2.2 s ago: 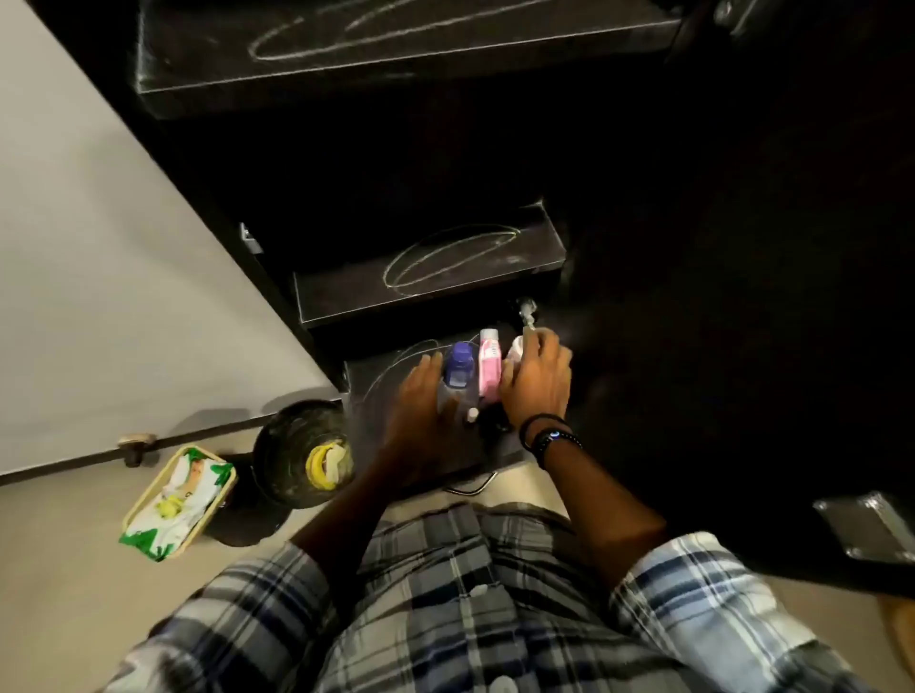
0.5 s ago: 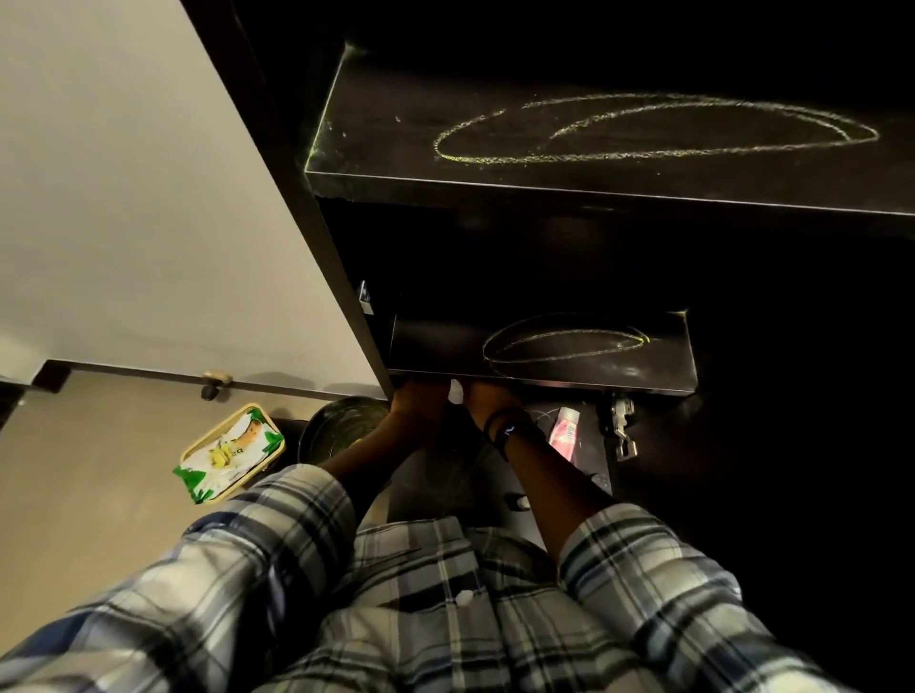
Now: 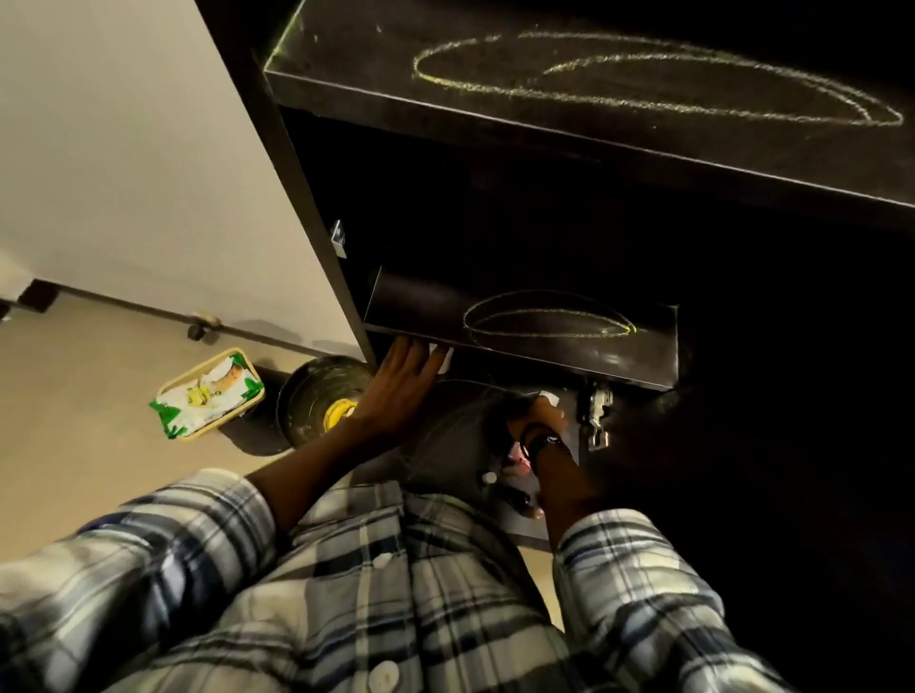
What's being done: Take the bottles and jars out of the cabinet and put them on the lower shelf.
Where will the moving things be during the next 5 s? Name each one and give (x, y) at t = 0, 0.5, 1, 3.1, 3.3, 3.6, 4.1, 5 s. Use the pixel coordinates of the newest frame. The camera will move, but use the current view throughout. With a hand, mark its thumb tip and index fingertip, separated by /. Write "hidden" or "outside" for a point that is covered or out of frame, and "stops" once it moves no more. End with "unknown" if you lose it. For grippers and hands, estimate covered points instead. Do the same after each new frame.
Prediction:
pink tube with white cap: (526, 442) (467, 418) (410, 395) (417, 392) stops
small pink-capped bottle: hidden hidden (520, 469) hidden (412, 413) stops
left hand: (421, 388)/(443, 332) (380, 445)/(404, 384) (335, 468)/(368, 404) (386, 405)/(390, 401) (391, 410)/(393, 396) (405, 411)/(406, 384) (497, 496)/(505, 470) (531, 510)/(524, 500)

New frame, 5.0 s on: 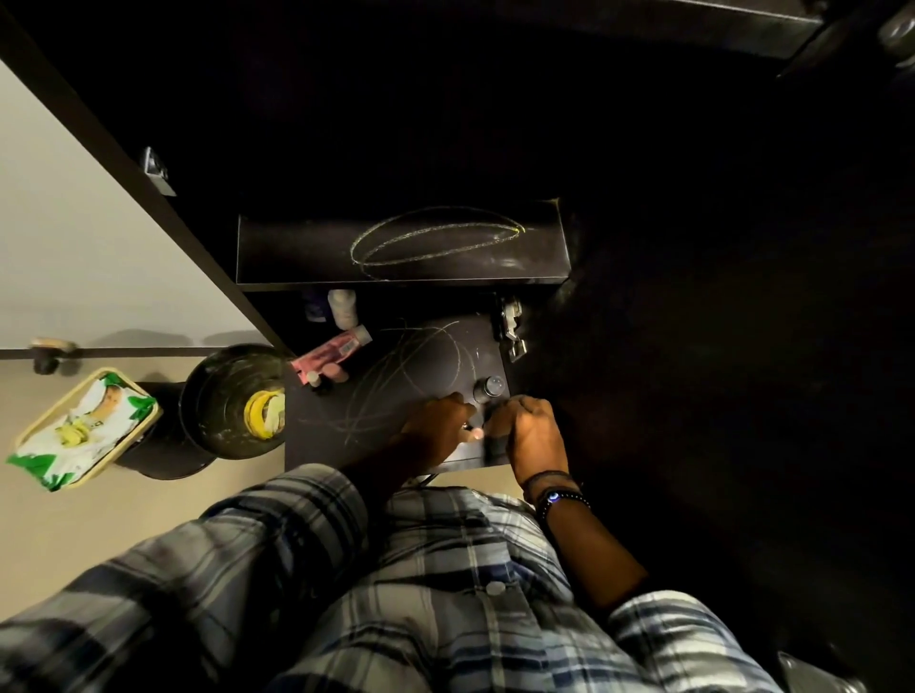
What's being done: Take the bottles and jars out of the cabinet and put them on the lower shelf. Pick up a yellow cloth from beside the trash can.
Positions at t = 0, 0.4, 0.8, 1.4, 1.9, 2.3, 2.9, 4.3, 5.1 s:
peach egg-shaped container: (499, 421) (501, 427) (461, 405) (349, 361) stops
dark jar with silver lid: (490, 389) (490, 389) (490, 389) (490, 389) (490, 389) (490, 389) (490, 389) (344, 395) hidden
left hand: (470, 431)/(462, 424) (447, 423)/(455, 424) (394, 423)/(401, 422) (307, 408)/(312, 400) (305, 401)/(309, 391) (328, 414)/(316, 380) (361, 441)/(362, 409) (314, 418)/(316, 414) (221, 456)/(208, 439)
right hand: (519, 441)/(498, 427) (526, 428)/(512, 406) (484, 415)/(464, 389) (377, 372)/(352, 356) (406, 390)/(408, 359) (464, 431)/(469, 423) (368, 437)/(367, 419) (346, 405)/(330, 377) (259, 425)/(248, 410)

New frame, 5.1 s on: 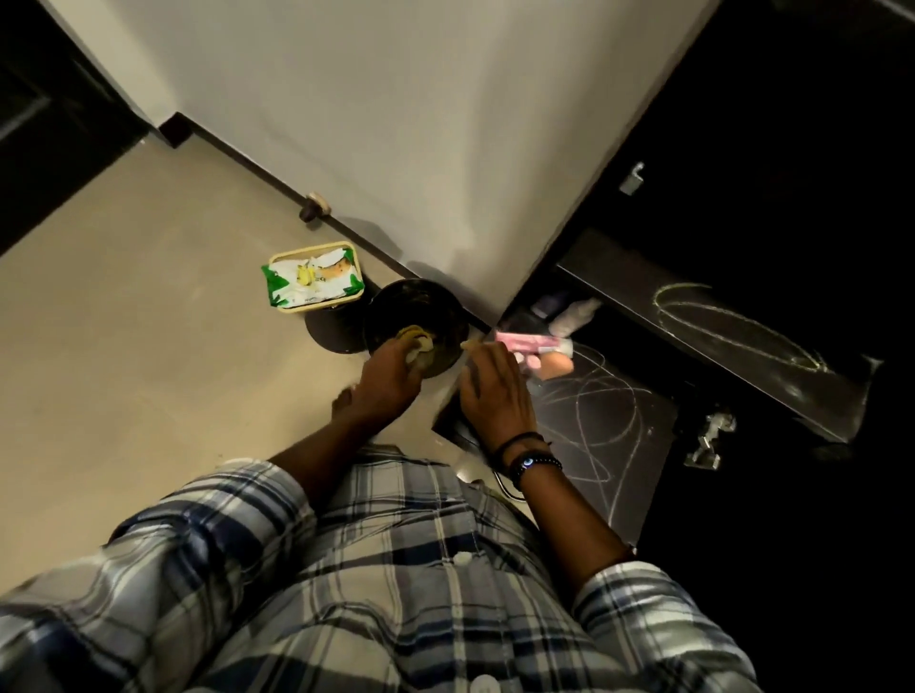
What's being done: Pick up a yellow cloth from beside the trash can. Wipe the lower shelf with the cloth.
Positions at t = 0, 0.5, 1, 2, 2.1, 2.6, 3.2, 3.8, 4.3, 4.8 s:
yellow cloth: (307, 274) (307, 274) (307, 274) (295, 266) (296, 268) (309, 272) (322, 271) (372, 315) (502, 379) (559, 407)
left hand: (423, 369)/(419, 350) (262, 287)/(253, 259) (266, 283)/(260, 267) (284, 288)/(279, 267) (289, 285)/(282, 268) (297, 284)/(288, 265) (288, 256)/(295, 261) (359, 300)/(360, 288) (489, 396)/(495, 357) (554, 415)/(558, 399)
right hand: (470, 368)/(468, 351) (306, 302)/(315, 275) (288, 282)/(291, 273) (291, 273)/(299, 268) (292, 274)/(297, 267) (319, 276)/(316, 275) (332, 277)/(328, 271) (378, 285)/(368, 292) (507, 393)/(510, 366) (566, 431)/(588, 397)

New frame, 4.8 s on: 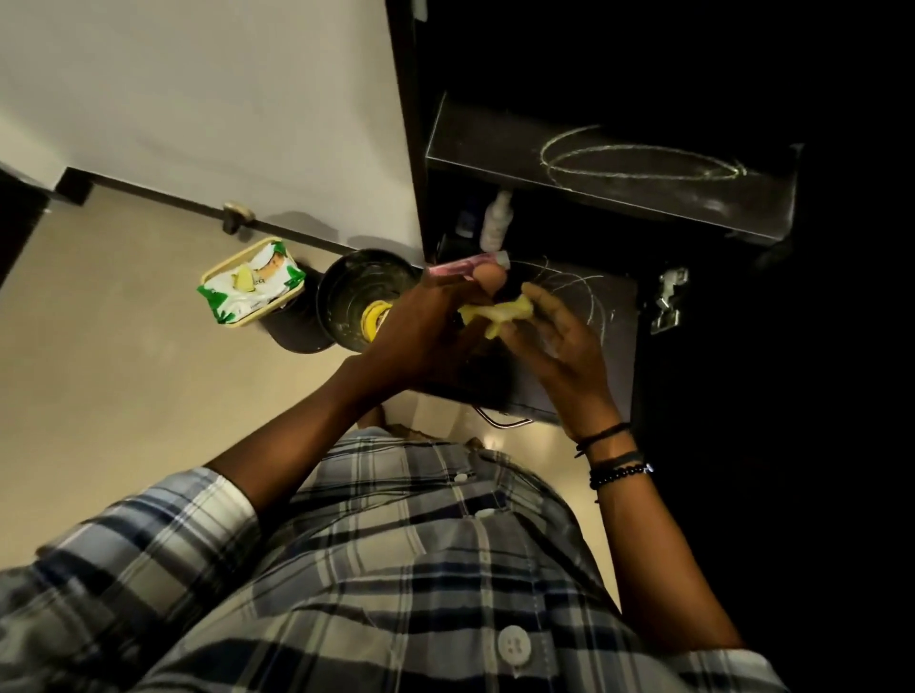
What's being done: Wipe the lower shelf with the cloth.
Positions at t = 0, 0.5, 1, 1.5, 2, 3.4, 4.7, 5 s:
yellow cloth: (497, 312) (612, 323) (565, 293) (564, 257) (638, 271) (577, 321) (576, 305) (633, 256)
left hand: (489, 319)/(492, 302) (542, 335)/(560, 288) (617, 159)/(632, 99) (601, 168)/(605, 92) (601, 174)/(613, 104) (593, 162)/(610, 119) (589, 155)/(601, 112) (588, 149)/(596, 107)
right hand: (504, 330)/(521, 290) (620, 331)/(616, 318) (545, 323)/(545, 317) (545, 278)/(557, 277) (598, 288)/(614, 277) (531, 338)/(564, 319) (539, 333)/(569, 314) (590, 263)/(620, 257)

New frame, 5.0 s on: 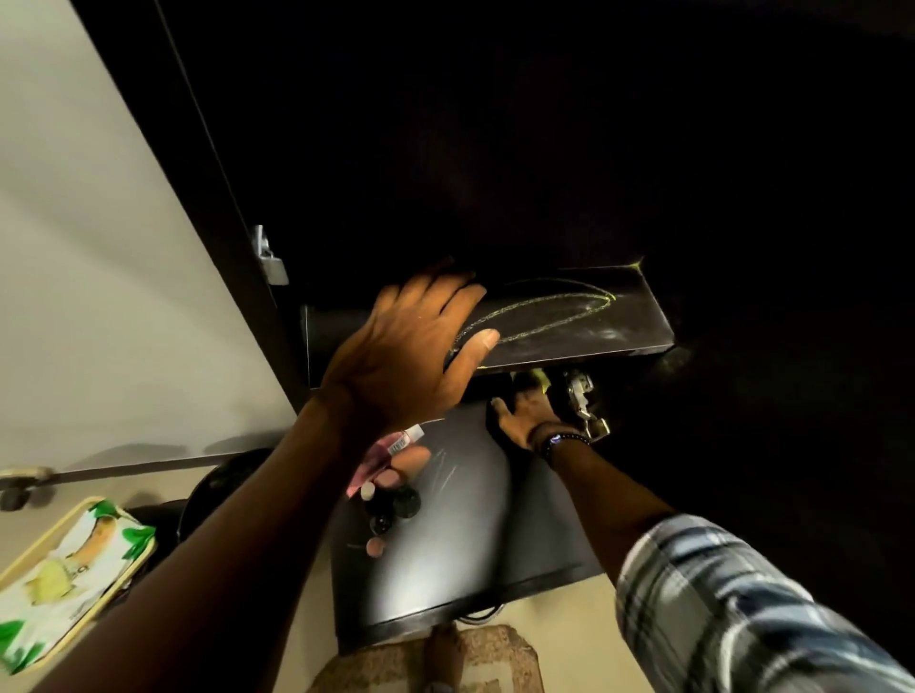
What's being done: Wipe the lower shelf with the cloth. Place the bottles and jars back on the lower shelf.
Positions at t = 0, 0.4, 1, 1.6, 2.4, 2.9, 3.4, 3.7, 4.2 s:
yellow cloth: (532, 380) (560, 468) (526, 503) (573, 495) (459, 408) (519, 560) (451, 343) (392, 294) (380, 292)
left hand: (487, 332)/(471, 287) (489, 331)/(477, 287) (491, 330)/(480, 288) (487, 331)/(475, 287) (487, 333)/(470, 290) (490, 338)/(482, 298) (397, 471)/(389, 463) (379, 483)/(368, 474) (396, 462)/(372, 421)
right hand: (495, 399)/(516, 380) (537, 496)/(549, 471) (511, 546)/(511, 512) (550, 522)/(555, 505) (466, 449)/(450, 421) (519, 559)/(513, 557) (480, 368)/(473, 339) (427, 295)/(408, 267) (427, 437)/(433, 406)

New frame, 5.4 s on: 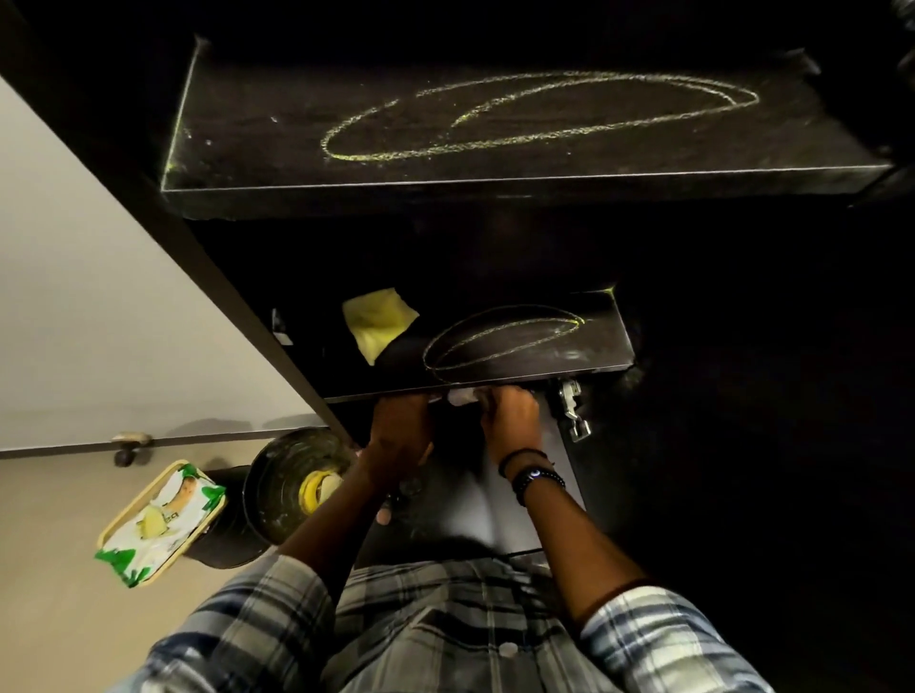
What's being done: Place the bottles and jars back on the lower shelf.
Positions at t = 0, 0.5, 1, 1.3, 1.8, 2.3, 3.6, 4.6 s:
white bottle: (465, 396) (547, 404) stops
peach egg-shaped container: (417, 450) (417, 450) (417, 450) (424, 449) (434, 446) (445, 443) (575, 462) (570, 471)
right hand: (488, 399)/(483, 401) (571, 412)/(558, 405) (562, 400)/(564, 388) (506, 441)/(496, 412) (408, 463)/(394, 446) (443, 445)/(446, 437) (599, 479)/(589, 443) (425, 500)/(398, 461)

